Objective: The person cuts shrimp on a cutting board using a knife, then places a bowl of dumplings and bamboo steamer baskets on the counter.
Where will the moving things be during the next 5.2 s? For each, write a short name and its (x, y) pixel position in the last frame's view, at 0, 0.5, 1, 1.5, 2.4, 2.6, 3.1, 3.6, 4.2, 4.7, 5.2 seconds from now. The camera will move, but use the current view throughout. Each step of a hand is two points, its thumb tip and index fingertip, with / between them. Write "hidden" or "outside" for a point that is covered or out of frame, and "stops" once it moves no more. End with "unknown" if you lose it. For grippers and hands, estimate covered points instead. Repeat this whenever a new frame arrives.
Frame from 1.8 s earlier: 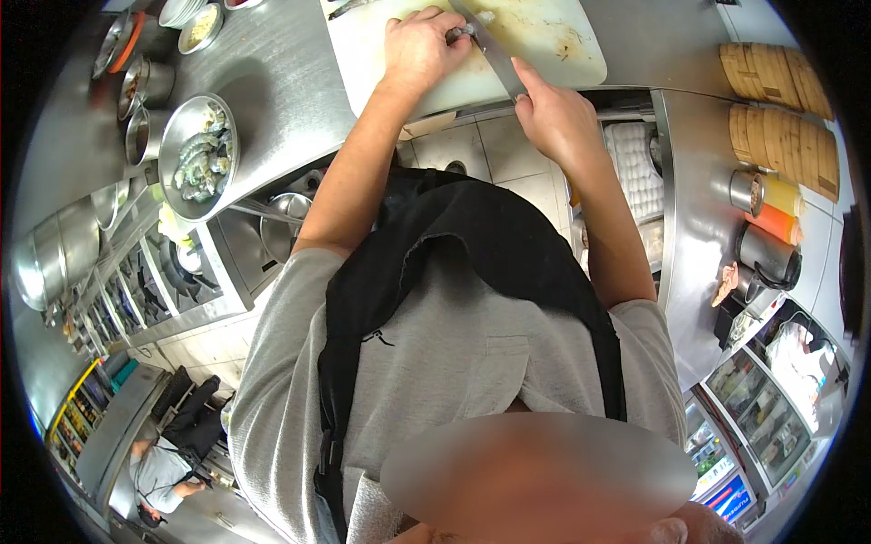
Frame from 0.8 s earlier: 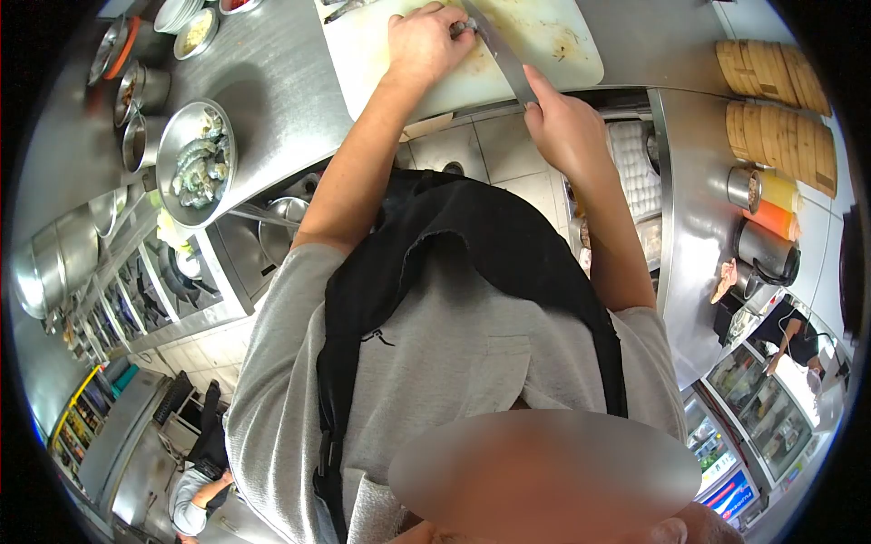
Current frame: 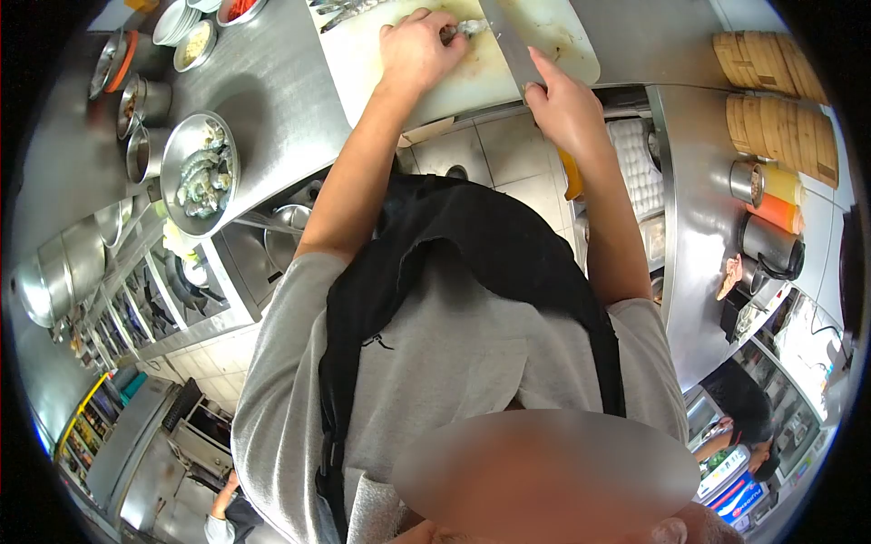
orange-handled chef's knife: (525, 73) (525, 92) (517, 83) (519, 82) (547, 62) (522, 31) stops
left hand: (461, 33)/(451, 32) (472, 27)/(465, 25) (469, 29)/(462, 26) (467, 34)/(462, 25) (340, 5)/outside (324, 47)/(300, 20) (204, 157)/(157, 165) (161, 246)/(155, 253) (181, 225)/(180, 230) (191, 222)/(189, 229) (184, 261)/(187, 263)
right hand: (535, 84)/(531, 49) (532, 103)/(530, 67) (521, 82)/(518, 50) (512, 75)/(510, 46) (540, 60)/(548, 32) (525, 36)/(533, 2) (574, 57)/(578, 30) (553, 163)/(563, 134) (492, 275)/(501, 253) (484, 313)/(489, 299) (495, 326)/(502, 312)

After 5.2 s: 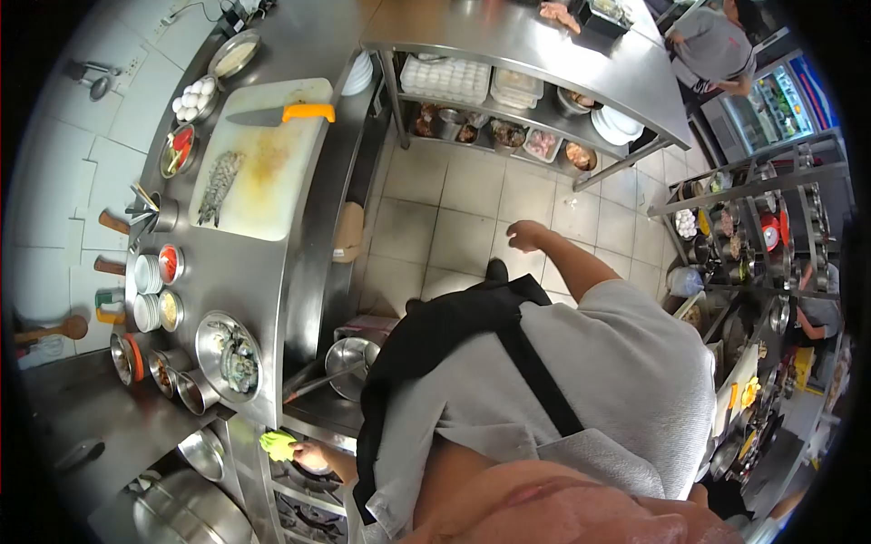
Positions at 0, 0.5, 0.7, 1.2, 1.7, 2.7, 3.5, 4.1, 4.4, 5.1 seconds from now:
metal bowl of dumplings: hidden hidden hidden hidden hidden hidden hidden (472, 67) (485, 19) (496, 9)
left hand: (288, 447)/(294, 451) (399, 318)/(396, 329) (416, 269)/(405, 279) (437, 250)/(425, 257) (397, 251)/(387, 257) (402, 248)/(395, 260) (421, 259)/(416, 273) (348, 58)/(339, 52) unknown
right hand: (510, 245)/(505, 235) (578, 259)/(570, 272) (597, 265)/(585, 277) (603, 270)/(593, 278) (580, 239)/(572, 244) (458, 72)/(457, 81) (447, 77)/(446, 84) (502, 86)/(500, 92) (518, 42)/(516, 48) (517, 31)/(510, 36)

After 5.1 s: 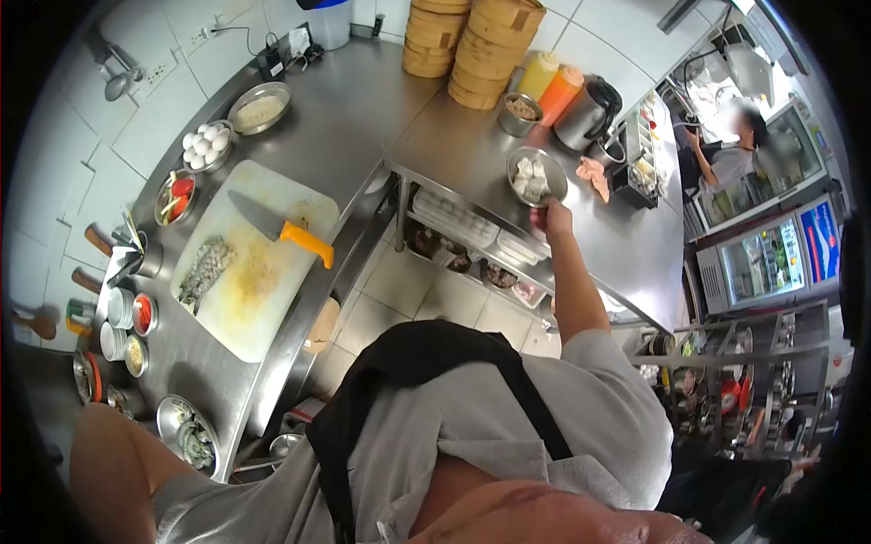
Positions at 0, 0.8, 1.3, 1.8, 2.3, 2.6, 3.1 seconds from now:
bamboo steamer basket: hidden (504, 10) outside (353, 120) stops
bamboo steamer basket: (504, 22) (504, 22) (504, 22) (504, 22) (506, 1) (433, 49) (405, 98)
right hand: (546, 199)/(538, 202) (517, 24)/(533, 9) outside (378, 121)/(379, 110) (501, 17)/(517, 9) (443, 69)/(454, 64) (464, 82)/(467, 81)

